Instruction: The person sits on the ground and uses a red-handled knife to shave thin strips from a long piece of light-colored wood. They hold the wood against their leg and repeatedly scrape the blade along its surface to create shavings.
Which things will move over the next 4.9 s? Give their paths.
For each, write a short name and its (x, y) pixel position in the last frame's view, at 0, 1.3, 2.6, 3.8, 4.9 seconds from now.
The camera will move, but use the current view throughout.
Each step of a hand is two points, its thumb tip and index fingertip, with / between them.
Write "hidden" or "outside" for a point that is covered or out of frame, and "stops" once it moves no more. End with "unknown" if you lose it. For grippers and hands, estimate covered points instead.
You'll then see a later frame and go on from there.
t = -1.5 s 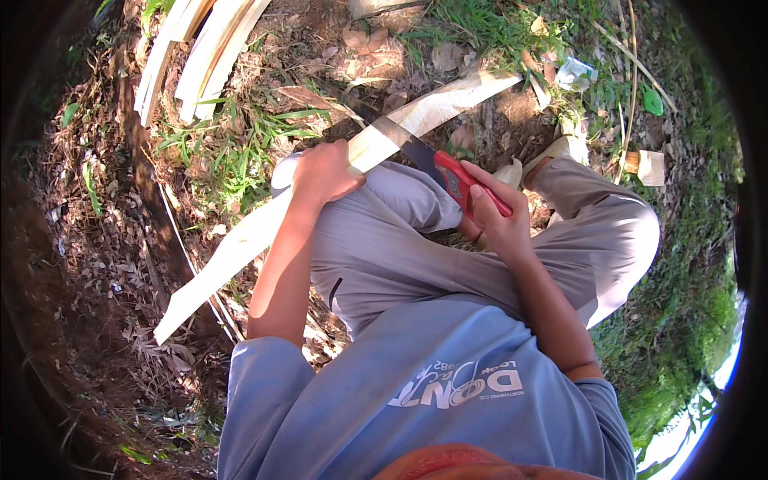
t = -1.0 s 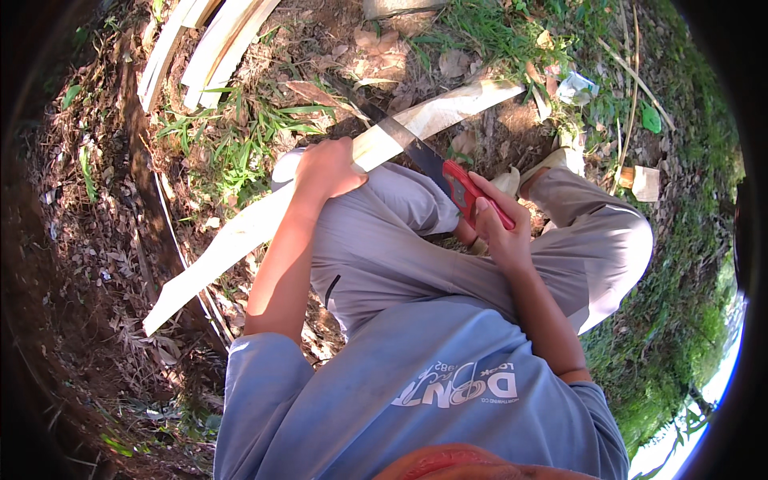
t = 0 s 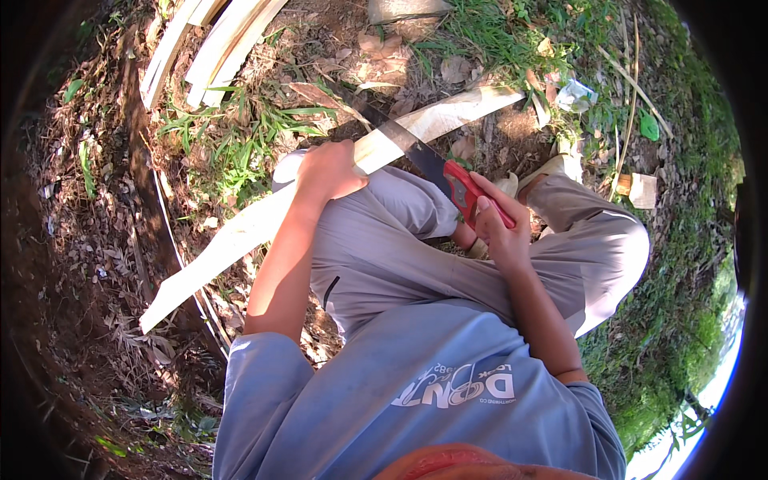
red-handled hand saw: (426, 160) (450, 188) (469, 198) (480, 202) (431, 169)
left hand: (360, 179)/(347, 158) (360, 180)/(350, 161) (364, 179)/(355, 159) (366, 178)/(359, 160) (359, 165)/(354, 141)
right hand: (481, 197)/(473, 176) (506, 242)/(504, 218) (529, 246)/(526, 222) (536, 251)/(533, 225) (478, 219)/(478, 194)

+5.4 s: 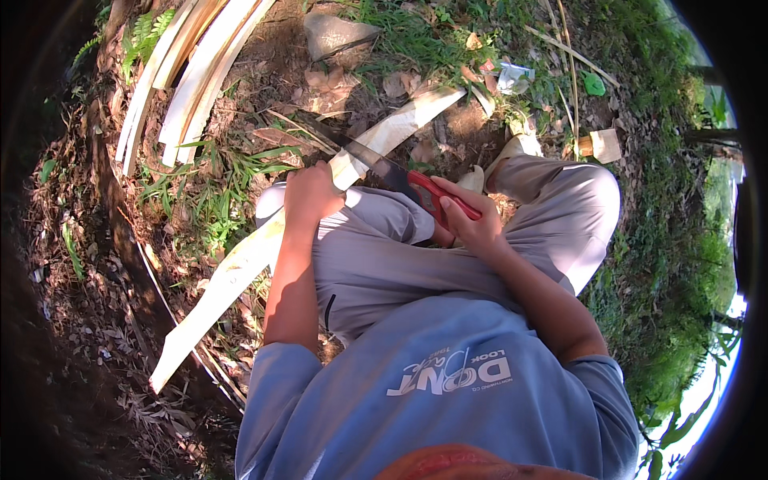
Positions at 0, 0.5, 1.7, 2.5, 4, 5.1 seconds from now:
red-handled hand saw: (389, 172) (386, 169) (390, 172) (426, 198) (393, 170) (494, 33)
right hand: (446, 204)/(440, 185) (430, 198)/(423, 179) (442, 200)/(435, 184) (483, 231)/(476, 209) (452, 207)/(446, 189) (558, 46)/(542, 38)

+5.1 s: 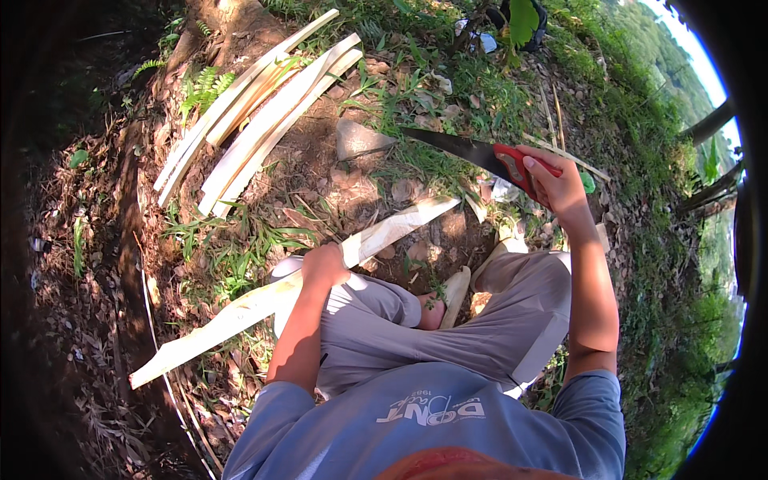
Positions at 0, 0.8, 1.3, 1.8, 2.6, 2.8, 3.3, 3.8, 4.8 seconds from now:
red-handled hand saw: (478, 152) (496, 129) (495, 139) (483, 138) stops
long tapered light wood slat: (305, 280) (313, 270) (313, 268) (331, 276) (345, 291) (343, 297) (328, 306) (318, 284) (315, 278)
left hand: (338, 272)/(333, 260) (333, 277)/(322, 257) (333, 274)/(323, 250) (344, 285)/(333, 265) (357, 301)/(342, 277) (356, 304)/(342, 279) (341, 316)/(322, 291) (327, 303)/(313, 279) (320, 300)/(308, 276)
right hand: (525, 159)/(516, 153) (500, 140)/(503, 133) (497, 143)/(499, 138) (489, 144)/(491, 139) (486, 145)/(487, 141) (483, 147)/(485, 145) (485, 145)/(485, 144) (487, 143)/(487, 143) (484, 147)/(485, 151)

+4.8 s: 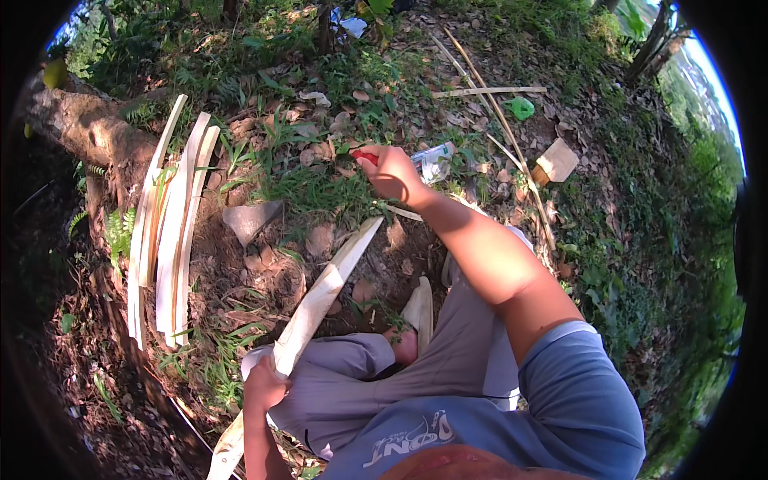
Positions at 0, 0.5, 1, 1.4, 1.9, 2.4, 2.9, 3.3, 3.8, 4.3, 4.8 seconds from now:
long tapered light wood slat: (276, 366) (283, 370) (282, 376) (288, 387) (279, 386) (295, 387) (293, 382) (287, 375) (303, 361) (296, 377) (287, 381)
left hand: (289, 384)/(271, 366) (292, 389)/(275, 373) (292, 392)/(275, 376) (295, 407)/(277, 391) (289, 409)/(270, 393) (288, 436)/(285, 419) (290, 423)/(290, 411) (284, 414)/(283, 409) (294, 419)/(270, 404) (276, 404)/(276, 398) (206, 389)/(220, 397)
right hand: (361, 162)/(367, 163) (365, 161)/(367, 155) (366, 159)/(368, 152) (363, 161)/(365, 156) (363, 164)/(365, 158) (359, 165)/(362, 160) (353, 166)/(357, 166) stops

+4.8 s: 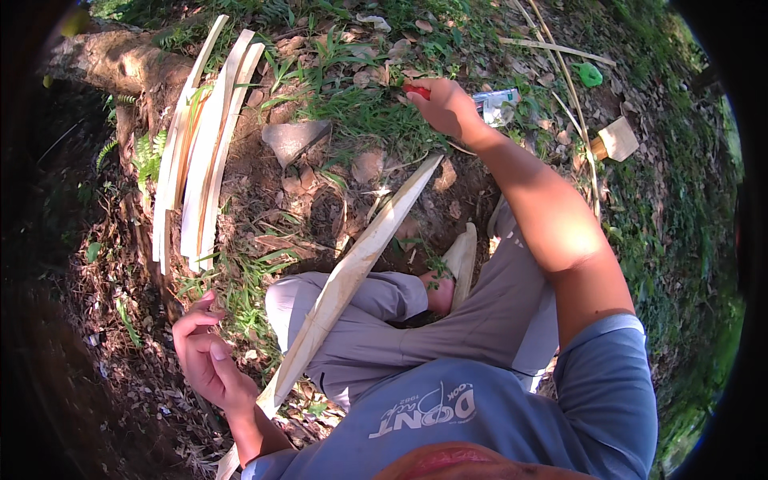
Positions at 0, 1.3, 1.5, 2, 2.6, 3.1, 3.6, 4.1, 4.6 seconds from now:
red-handled hand saw: (404, 89) (412, 87) (409, 74) (423, 80) (412, 91) (399, 257) (400, 241) (369, 245) (343, 269)
long tapered light wood slat: (316, 326) (320, 322) (318, 324) (295, 322) (292, 331) (288, 316) (295, 312) (297, 301) (298, 306)
left hand: (222, 332)/(238, 339) (329, 337)/(305, 327) (330, 339)/(307, 331) (308, 317)/(300, 322) (322, 314)/(302, 315) (315, 312)/(296, 308) (307, 319)/(292, 317) (324, 274)/(310, 279) (327, 271)/(313, 274)
right hand: (411, 93)/(417, 98) (424, 82)/(436, 60) (425, 76)/(439, 50) (434, 75)/(439, 68) (438, 86)/(436, 77) (451, 293)/(452, 264) (448, 287)/(451, 252) (414, 277)/(417, 248) (394, 300)/(392, 269)

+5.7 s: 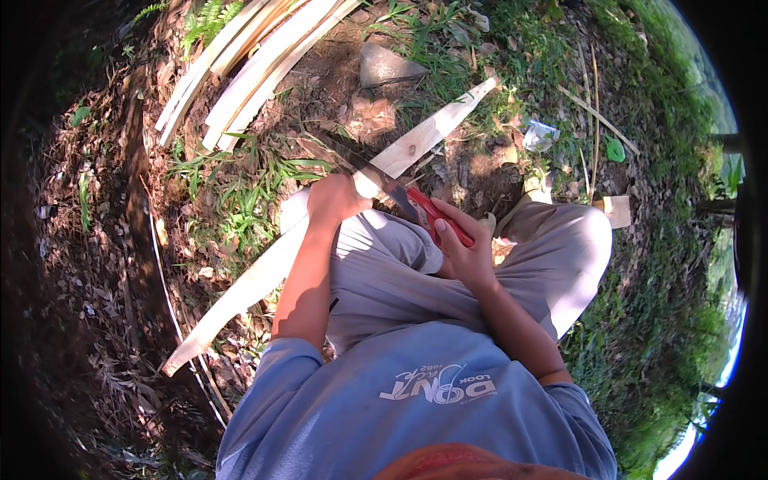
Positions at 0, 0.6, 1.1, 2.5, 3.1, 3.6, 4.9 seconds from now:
red-handled hand saw: (394, 190) (388, 203) (367, 196) (351, 180) (358, 183) (379, 188) (425, 221)
left hand: (364, 203)/(345, 194) (351, 214)/(331, 204) (341, 203)/(317, 190) (342, 189)/(318, 181) (345, 192)/(320, 181) (346, 193)/(321, 184) (348, 193)/(326, 186)
right hand: (437, 222)/(435, 204) (441, 239)/(438, 216) (411, 235)/(410, 209) (400, 209)/(394, 182) (412, 216)/(406, 189) (432, 221)/(428, 195) (487, 270)/(483, 240)

